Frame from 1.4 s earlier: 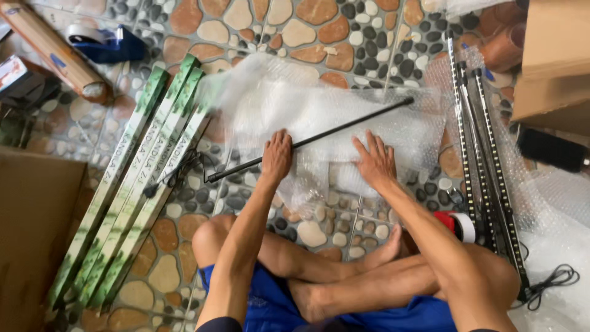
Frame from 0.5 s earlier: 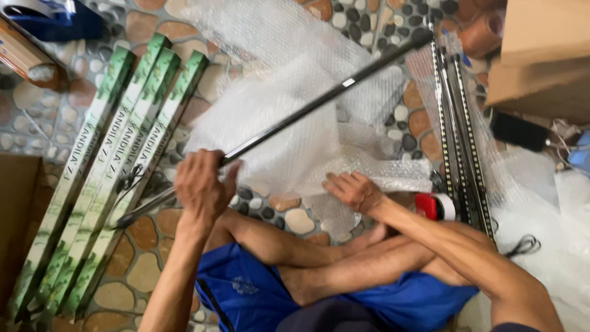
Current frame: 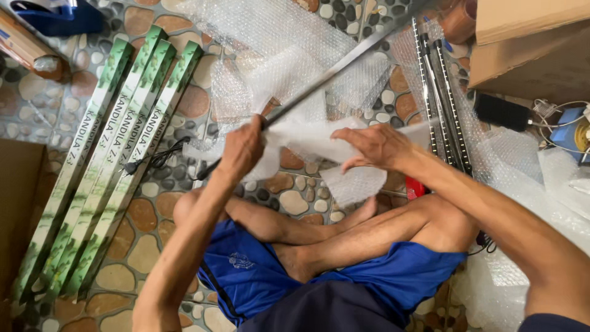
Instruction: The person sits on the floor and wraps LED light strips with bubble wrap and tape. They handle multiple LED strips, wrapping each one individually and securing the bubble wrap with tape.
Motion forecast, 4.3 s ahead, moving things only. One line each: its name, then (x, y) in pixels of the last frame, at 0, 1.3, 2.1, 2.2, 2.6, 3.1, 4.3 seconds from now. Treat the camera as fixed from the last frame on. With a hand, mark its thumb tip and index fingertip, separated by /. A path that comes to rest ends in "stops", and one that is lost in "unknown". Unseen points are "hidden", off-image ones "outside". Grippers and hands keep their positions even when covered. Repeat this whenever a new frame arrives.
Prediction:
black LED light strip: (309, 92) (304, 161) (301, 147) (302, 152) (288, 154) (286, 157) (280, 162)
bubble wrap sheet: (327, 143) (293, 140) (293, 140) (293, 140) (293, 140) (292, 146) (282, 149)
left hand: (263, 144)/(262, 133) (291, 169)/(287, 156) (142, 129)/(135, 134) (151, 136)/(143, 140) (274, 162)/(275, 144) (283, 163)/(284, 154) (302, 170)/(287, 160)
right hand: (345, 168)/(332, 138) (333, 169)/(335, 156) (332, 159)/(336, 151) (328, 163)/(331, 155) (319, 166)/(325, 158) (321, 186)/(326, 168) (350, 172)/(358, 165)

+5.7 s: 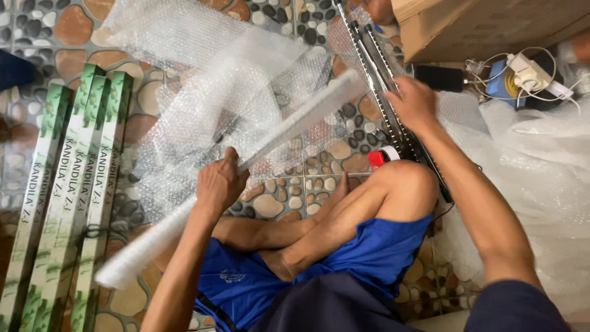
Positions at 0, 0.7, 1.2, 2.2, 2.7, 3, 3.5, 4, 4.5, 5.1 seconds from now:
black LED light strip: (235, 175) (252, 160) (260, 187) (278, 202) (277, 208) (272, 197) (272, 189) (278, 188) (231, 127) (221, 131)
red tape dispenser: (382, 158) (362, 126) (329, 98) (327, 98) (327, 98) (329, 104) (329, 107) (329, 107) (328, 107) (324, 115)
bubble wrap sheet: (235, 175) (252, 160) (261, 185) (279, 202) (277, 208) (272, 196) (272, 189) (278, 189) (231, 127) (221, 131)
left hand: (249, 179)/(236, 169) (262, 181)/(250, 174) (269, 205)/(268, 195) (285, 216)/(279, 211) (287, 223)/(283, 228) (288, 205)/(284, 211) (284, 196)/(282, 199) (291, 193)/(286, 202) (248, 148)/(247, 125) (238, 138)/(233, 119)
right hand: (383, 100)/(391, 96) (367, 157)/(377, 140) (329, 128)/(344, 116) (320, 131)/(321, 135) (325, 118)/(330, 110) (341, 116)/(342, 115) (338, 147)/(340, 146) (280, 175)/(285, 159) (341, 115)/(342, 112) (309, 163)/(311, 157)

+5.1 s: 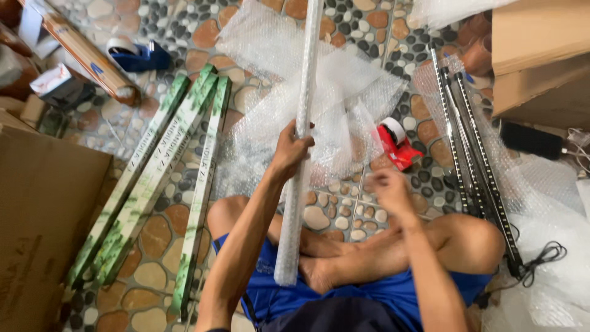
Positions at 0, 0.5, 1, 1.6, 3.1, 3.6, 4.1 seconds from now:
black LED light strip: (301, 134) (318, 149) (205, 142) (201, 145) stops
black LED light strip: (468, 157) (468, 157) (468, 157) (468, 157) (461, 80) (356, 170) (349, 184)
red tape dispenser: (395, 144) (395, 144) (397, 138) (428, 107) stops
bubble wrap sheet: (301, 134) (318, 149) (205, 142) (201, 145) stops
bubble wrap sheet: (281, 171) (281, 171) (281, 171) (318, 163) (342, 169) stops
left hand: (313, 144)/(313, 127) (323, 156)/(341, 159) (214, 161)/(197, 153) (285, 190)/(262, 166) (396, 161)/(402, 153) (239, 175)/(233, 177) (255, 182)/(253, 177)
right hand: (369, 184)/(371, 180) (285, 236)/(284, 230) (393, 165)/(413, 142) (377, 141)/(387, 123) (537, 63)/(540, 66) (370, 179)/(369, 169) (359, 190)/(363, 181)

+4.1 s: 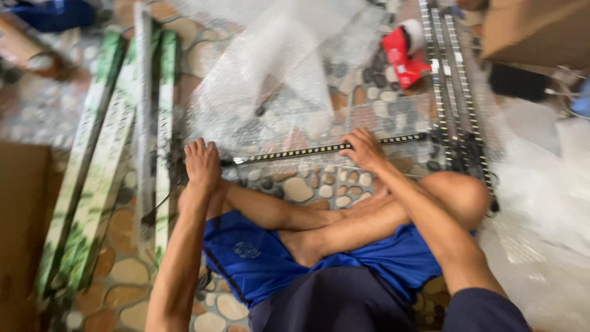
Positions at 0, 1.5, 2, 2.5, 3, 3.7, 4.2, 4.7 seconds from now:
black LED light strip: (323, 149) (321, 146) (316, 163) (315, 150) (297, 159) (296, 156) (300, 178) (311, 181)
red tape dispenser: (406, 55) (406, 55) (406, 55) (406, 55) (406, 55) (393, 63) (370, 97) (371, 92)
bubble wrap sheet: (313, 138) (321, 134) (319, 150) (321, 143) (305, 154) (306, 147) (306, 176) (318, 181)
left hand: (219, 162)/(216, 156) (300, 148)/(299, 147) (314, 167)/(297, 165) (325, 161)/(314, 144) (294, 161)/(292, 151) (312, 173)/(300, 173) (308, 191)/(300, 187) (318, 197)/(313, 176)
right hand: (334, 157)/(337, 146) (351, 153)/(356, 143) (358, 164)/(364, 152) (334, 166)/(340, 139) (342, 148)/(332, 136) (387, 89)/(405, 85) (385, 115)/(387, 119) (367, 95)/(369, 98)

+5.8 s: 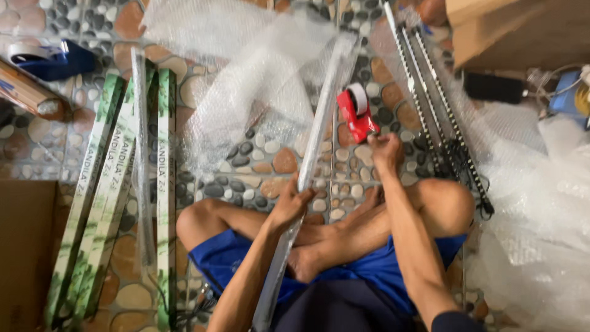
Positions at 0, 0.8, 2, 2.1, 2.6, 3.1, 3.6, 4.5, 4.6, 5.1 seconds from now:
black LED light strip: (303, 184) (308, 180) (280, 120) (279, 118) (278, 145) (273, 136) (255, 134) (200, 156) (139, 166) (113, 224)
red tape dispenser: (357, 113) (352, 126) (352, 126) (352, 126) (352, 126) (350, 126) (355, 128) (355, 128) (355, 128) (373, 65)
bubble wrap sheet: (303, 184) (308, 180) (280, 120) (279, 118) (278, 145) (273, 136) (255, 134) (200, 156) (139, 166) (113, 224)
left hand: (319, 197)/(312, 189) (322, 197)/(314, 178) (295, 114)/(272, 107) (296, 117)/(280, 111) (258, 156)/(316, 150) (292, 137)/(291, 149) (267, 139)/(264, 122) (220, 183)/(216, 181) (171, 196)/(163, 197) (127, 221)/(102, 237)
right hand: (368, 142)/(377, 146) (319, 160)/(327, 146) (329, 188)/(324, 174) (301, 190)/(304, 184) (278, 220)/(283, 214) (364, 134)/(367, 129) (371, 158)/(379, 156) (282, 224)/(284, 218) (333, 171)/(351, 168) (357, 94)/(392, 84)

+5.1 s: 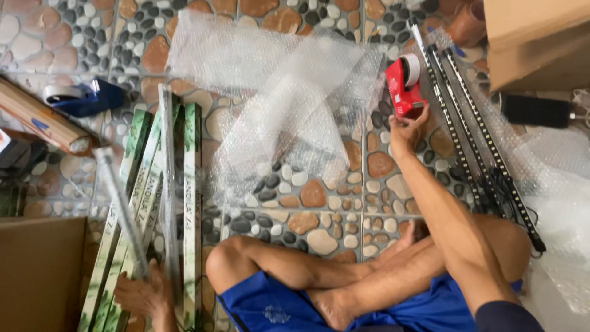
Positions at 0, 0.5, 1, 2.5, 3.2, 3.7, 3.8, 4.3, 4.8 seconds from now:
black LED light strip: (140, 258) (132, 242) stops
black LED light strip: (493, 148) (493, 148) (493, 148) (492, 126) (494, 145) (501, 105) (480, 86) (329, 134) (224, 210)
bubble wrap sheet: (140, 258) (132, 242) stops
bubble wrap sheet: (309, 109) (340, 132) (435, 196) (349, 186) (341, 202) (357, 222) stops
left hand: (154, 255)/(130, 272) (272, 194)/(242, 166) (373, 238)/(356, 174) (310, 230)/(306, 204) (313, 234)/(310, 206) (370, 222)/(354, 193) (431, 222)/(412, 191) (397, 184)/(387, 153) (199, 190)/(198, 162)
right hand: (387, 118)/(427, 106) (375, 144)/(373, 133) (474, 210)/(475, 168) (465, 175)/(468, 175) (456, 194)/(467, 181) (572, 196)/(574, 198) (557, 208)/(560, 202) (451, 267)/(439, 233) (483, 273)/(471, 233)

